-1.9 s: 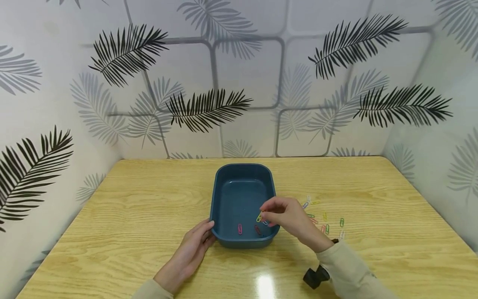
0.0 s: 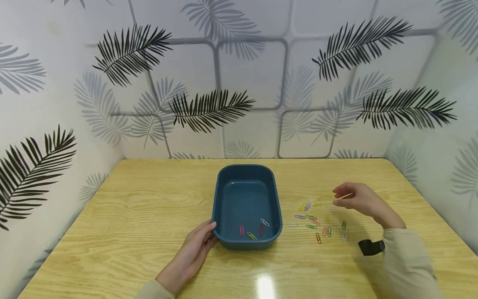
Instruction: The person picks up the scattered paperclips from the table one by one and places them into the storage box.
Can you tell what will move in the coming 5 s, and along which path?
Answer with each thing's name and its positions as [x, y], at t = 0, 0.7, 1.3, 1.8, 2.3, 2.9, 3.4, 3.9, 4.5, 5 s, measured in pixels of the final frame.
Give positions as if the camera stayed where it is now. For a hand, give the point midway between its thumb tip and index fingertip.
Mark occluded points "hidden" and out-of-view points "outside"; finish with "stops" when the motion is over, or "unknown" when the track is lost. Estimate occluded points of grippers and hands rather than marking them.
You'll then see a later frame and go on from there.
green paperclip: [344, 225] [344, 225] [344, 223] [332, 209] [312, 200] [272, 203] [263, 212] [260, 215] [256, 232] [256, 232]
right hand: [326, 193] [337, 212] [336, 215] [326, 204] [308, 194] [272, 198] [263, 205] [260, 208] [262, 207] [283, 198]

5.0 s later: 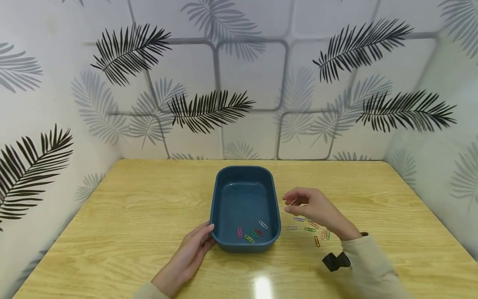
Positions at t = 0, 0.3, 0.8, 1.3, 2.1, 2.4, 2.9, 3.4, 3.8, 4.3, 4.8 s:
pink paperclip: [323, 235] [323, 235] [323, 235] [323, 235] [322, 233] [318, 227] [312, 207] [296, 206] [283, 207] [267, 207] [264, 209]
right hand: [282, 200] [301, 199] [312, 215] [316, 225] [316, 226] [314, 220] [307, 202] [291, 197] [281, 197] [265, 198] [263, 200]

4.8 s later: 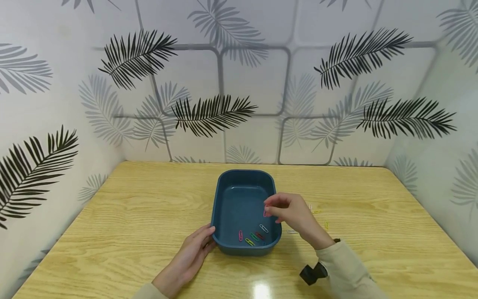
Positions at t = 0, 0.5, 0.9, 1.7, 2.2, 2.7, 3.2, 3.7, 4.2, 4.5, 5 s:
pink paperclip: [266, 212] [266, 212] [235, 221] stops
right hand: [264, 203] [264, 202] [264, 203] [276, 202] [298, 195] [315, 208] [319, 220] stops

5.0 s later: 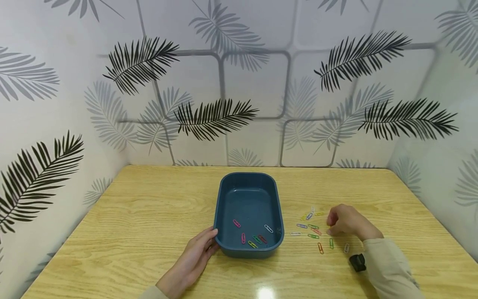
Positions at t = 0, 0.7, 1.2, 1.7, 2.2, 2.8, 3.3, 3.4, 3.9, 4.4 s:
yellow paperclip: [329, 228] [322, 218] [311, 216] [291, 215] [271, 216] [257, 218] [258, 225] [258, 245] hidden hidden
right hand: [323, 222] [317, 215] [305, 210] [288, 209] [269, 212] [256, 214] [256, 213] [257, 213] [264, 212] [308, 207]

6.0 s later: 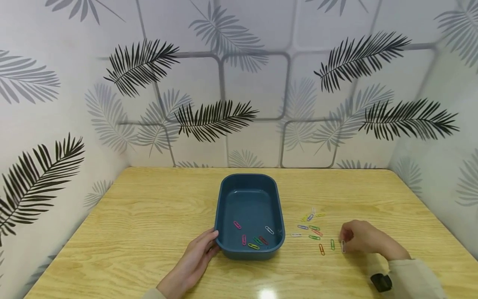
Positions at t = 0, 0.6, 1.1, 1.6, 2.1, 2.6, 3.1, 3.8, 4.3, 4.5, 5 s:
white paperclip: [343, 246] [333, 224] [319, 217] [308, 217] [285, 204] [263, 212] [264, 212] [260, 228] stops
right hand: [336, 237] [326, 218] [313, 211] [304, 209] [280, 197] [262, 205] [263, 206] [261, 204] [263, 204] [267, 201] [294, 200]

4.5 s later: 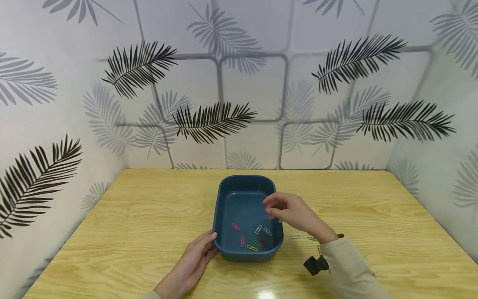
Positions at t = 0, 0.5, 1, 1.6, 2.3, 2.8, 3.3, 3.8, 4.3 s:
green paperclip: [312, 229] [312, 229] [312, 229] [312, 229] [311, 230] [311, 228] [304, 215] [285, 202] [271, 203]
right hand: [265, 202] [292, 201] [307, 214] [306, 226] [307, 228] [308, 222] [300, 211] [282, 197] [270, 198]

